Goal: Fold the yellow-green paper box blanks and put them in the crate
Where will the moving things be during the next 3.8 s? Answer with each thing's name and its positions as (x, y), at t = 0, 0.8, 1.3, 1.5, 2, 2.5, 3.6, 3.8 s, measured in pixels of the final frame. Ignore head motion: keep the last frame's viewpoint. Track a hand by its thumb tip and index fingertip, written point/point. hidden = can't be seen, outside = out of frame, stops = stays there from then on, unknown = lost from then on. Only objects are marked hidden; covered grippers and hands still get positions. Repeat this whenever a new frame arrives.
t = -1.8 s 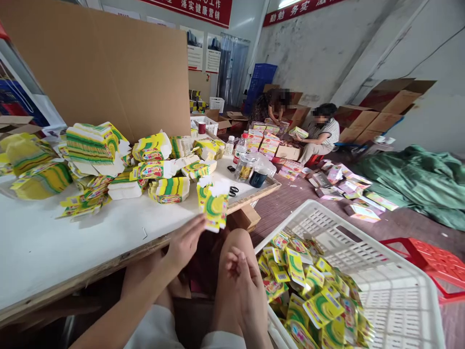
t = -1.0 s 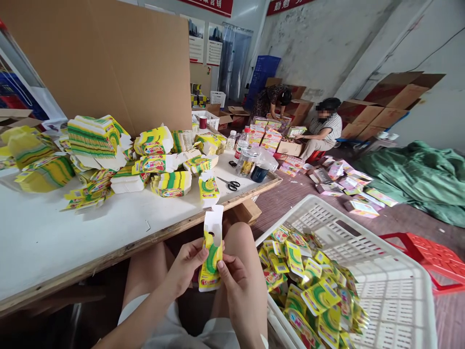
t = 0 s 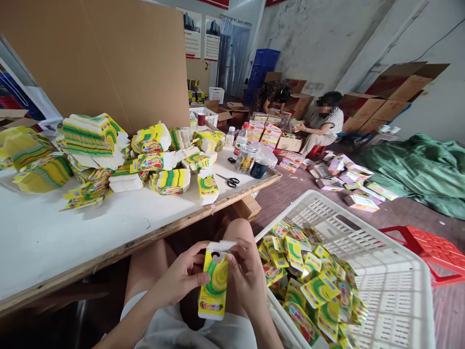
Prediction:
yellow-green paper box blank: (215, 281) (212, 272) (273, 227) (315, 263) hidden hidden hidden hidden
yellow-green paper box blank: hidden hidden hidden (208, 186) (209, 184) (217, 237) (208, 251) (208, 264)
left hand: (214, 277)/(217, 242) (212, 264)/(214, 240) (214, 228)/(212, 206) (207, 203)/(209, 191) (203, 200)/(209, 196) (202, 280)/(208, 259) (202, 250)/(196, 230) (203, 261)/(205, 238)
right hand: (229, 252)/(226, 244) (219, 258)/(219, 241) (274, 248)/(280, 246) (253, 251)/(256, 246) (232, 249)/(229, 249) (229, 248)/(229, 243) (215, 255)/(218, 241) (218, 256)/(216, 243)

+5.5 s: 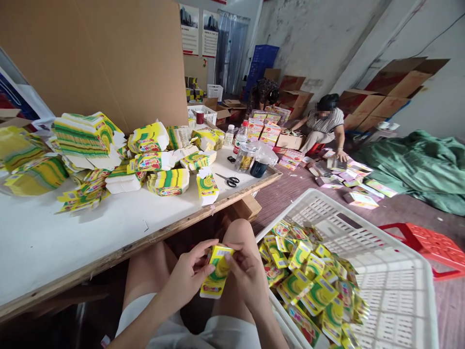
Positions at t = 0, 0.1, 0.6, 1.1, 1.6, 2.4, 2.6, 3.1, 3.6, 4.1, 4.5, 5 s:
yellow-green paper box blank: (217, 271) (246, 241) (286, 257) (286, 257) (286, 257) (286, 257) (286, 257) (286, 257) (286, 257) (286, 257) (286, 257) hidden
yellow-green paper box blank: hidden (207, 185) (207, 185) (224, 230) (201, 252) (206, 260) (206, 279) (205, 275) (207, 274) (226, 248) (295, 260) (295, 260)
yellow-green paper box blank: hidden hidden hidden hidden hidden hidden hidden hidden hidden (205, 185) (207, 185) (230, 234)
left hand: (215, 263)/(218, 240) (214, 241)/(215, 220) (206, 198)/(212, 193) (204, 267)/(213, 255) (196, 250)/(209, 242) (202, 257)/(198, 233) (204, 270)/(204, 248) (205, 266)/(207, 244) (208, 266)/(211, 243) (212, 245)/(212, 223) (208, 198)/(211, 191) (209, 270)/(219, 254)
right hand: (224, 252)/(226, 246) (260, 249)/(266, 244) (271, 249)/(269, 244) (228, 248)/(227, 244) (211, 260)/(210, 255) (214, 258)/(218, 237) (220, 257)/(216, 253) (225, 254)/(215, 249) (213, 262)/(216, 245) (248, 247)/(252, 244) (253, 252)/(253, 247) (236, 244)/(237, 241)

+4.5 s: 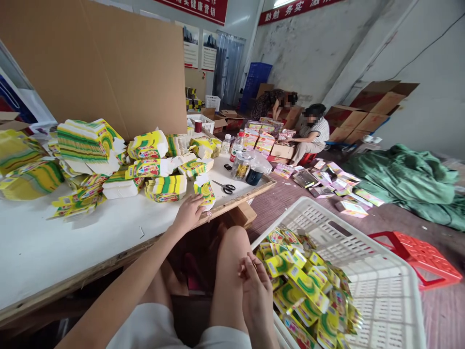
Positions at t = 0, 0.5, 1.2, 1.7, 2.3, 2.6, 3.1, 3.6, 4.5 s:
yellow-green paper box blank: (204, 192) (226, 239) (201, 254) (206, 256) (205, 279) (205, 276) (206, 278) (229, 253) hidden
yellow-green paper box blank: hidden hidden hidden hidden hidden hidden hidden (205, 193) (207, 207)
left hand: (205, 205)/(208, 198) (205, 277)/(215, 260) (199, 247)/(208, 239) (204, 253)/(193, 229) (202, 274)/(200, 239) (205, 269)/(208, 247) (207, 269)/(209, 247) (216, 247)/(216, 226) (192, 233)/(203, 224)
right hand: (248, 258)/(249, 254) (232, 250)/(232, 247) (207, 263)/(209, 256) (211, 259)/(214, 255) (217, 257)/(216, 246) (212, 263)/(210, 248) (212, 266)/(214, 249) (248, 250)/(252, 247) (226, 241)/(217, 241)

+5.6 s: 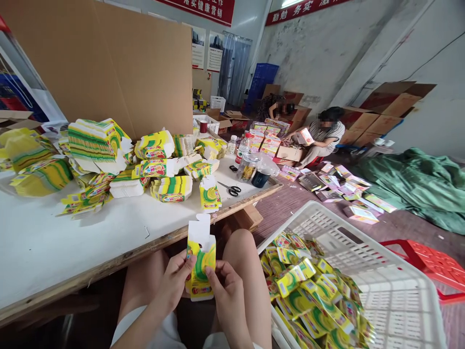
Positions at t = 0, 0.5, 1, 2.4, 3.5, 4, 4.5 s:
yellow-green paper box blank: (201, 262) (207, 268) (209, 285) (213, 286) hidden hidden hidden
yellow-green paper box blank: hidden hidden hidden (212, 195) (210, 189) (215, 256) (208, 259)
left hand: (199, 254)/(205, 247) (201, 270)/(199, 242) (204, 280)/(201, 244) (213, 274)/(213, 251) (199, 218)/(207, 206) (197, 254)/(203, 234) (204, 254)/(215, 245)
right hand: (208, 267)/(207, 269) (216, 265)/(218, 246) (223, 262)/(222, 249) (220, 264)/(219, 253) (248, 260)/(239, 253) (224, 261)/(225, 255) (213, 266)/(213, 257)

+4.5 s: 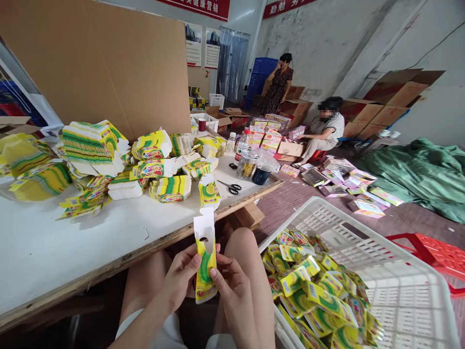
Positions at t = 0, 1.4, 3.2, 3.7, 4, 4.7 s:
yellow-green paper box blank: (206, 260) (210, 283) hidden hidden hidden hidden
yellow-green paper box blank: hidden (210, 193) (209, 193) (221, 228) (226, 247) (207, 266)
left hand: (202, 255)/(213, 245) (210, 276)/(211, 250) (208, 208)/(212, 204) (207, 258)/(217, 246) (206, 280)/(211, 260) (203, 263)/(216, 249)
right hand: (211, 267)/(212, 257) (219, 267)/(218, 250) (236, 266)/(231, 264) (239, 253)/(229, 250) (230, 255)/(226, 251) (214, 267)/(215, 262)

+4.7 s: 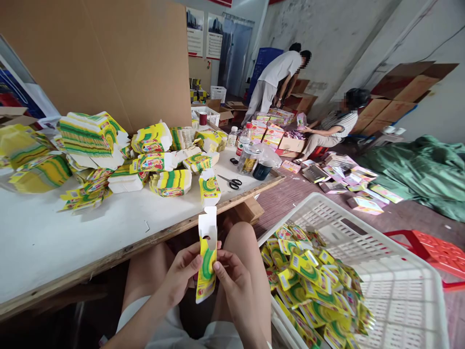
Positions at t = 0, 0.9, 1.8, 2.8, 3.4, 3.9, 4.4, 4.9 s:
yellow-green paper box blank: (207, 259) (210, 279) (210, 281) (318, 258) hidden hidden hidden hidden
yellow-green paper box blank: hidden hidden hidden (208, 186) (210, 187) (220, 245) (206, 266) (207, 261)
left hand: (203, 256)/(216, 243) (206, 275)/(206, 250) (208, 273)/(211, 248) (217, 214)/(214, 195) (205, 207)/(211, 205) (198, 270)/(203, 250) (199, 261)/(217, 248) (205, 251)/(215, 249)
right hand: (214, 260)/(215, 255) (222, 262)/(218, 254) (219, 263)/(217, 248) (291, 255)/(283, 253) unknown

